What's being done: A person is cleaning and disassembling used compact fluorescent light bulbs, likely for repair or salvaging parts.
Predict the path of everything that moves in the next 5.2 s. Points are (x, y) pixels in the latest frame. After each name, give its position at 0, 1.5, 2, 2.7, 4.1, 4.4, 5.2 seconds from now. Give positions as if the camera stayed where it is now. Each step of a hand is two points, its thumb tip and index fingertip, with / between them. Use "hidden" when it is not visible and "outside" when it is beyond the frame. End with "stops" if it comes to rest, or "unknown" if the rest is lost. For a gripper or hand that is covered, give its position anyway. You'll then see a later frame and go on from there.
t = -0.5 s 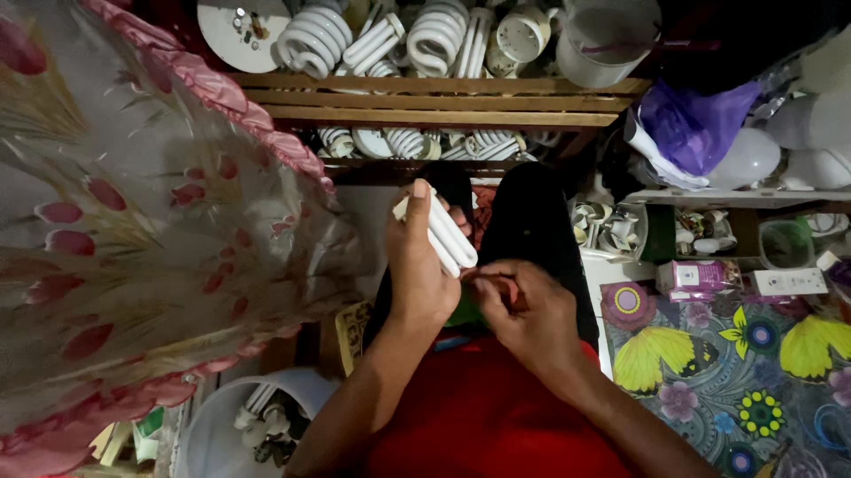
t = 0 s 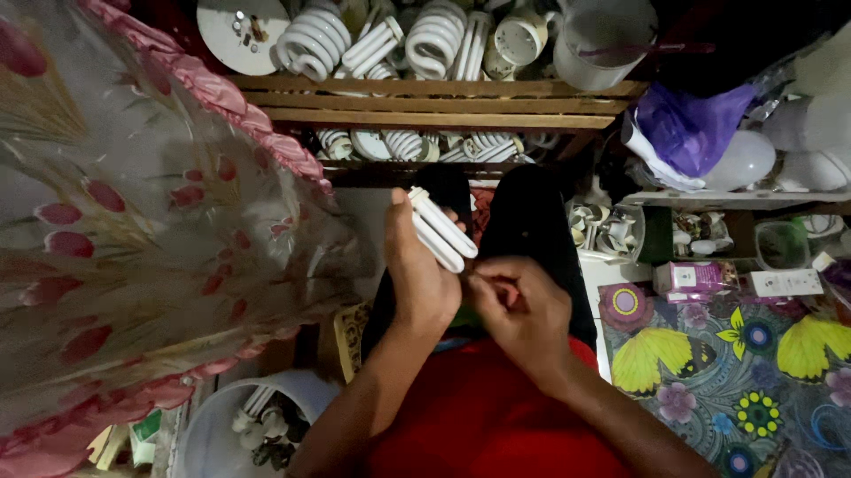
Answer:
white U-tube fluorescent bulb: (440, 228) (441, 225) (440, 228) (445, 232) (466, 248) (451, 243) (447, 240)
small red-orange cleaning tool: (504, 289) (485, 272) (499, 270) (498, 264) (487, 235) (478, 264) (476, 301)
left hand: (401, 191)/(426, 201) (411, 181)/(418, 197) (408, 186)/(414, 202) (425, 194)/(416, 196) (453, 211)/(457, 212) (437, 206)/(443, 202) (429, 198)/(452, 200)
right hand: (473, 282)/(476, 271) (462, 269)/(473, 248) (477, 264)/(478, 251) (476, 260)/(481, 249) (478, 234)/(477, 224) (470, 258)/(464, 248) (475, 288)/(467, 282)

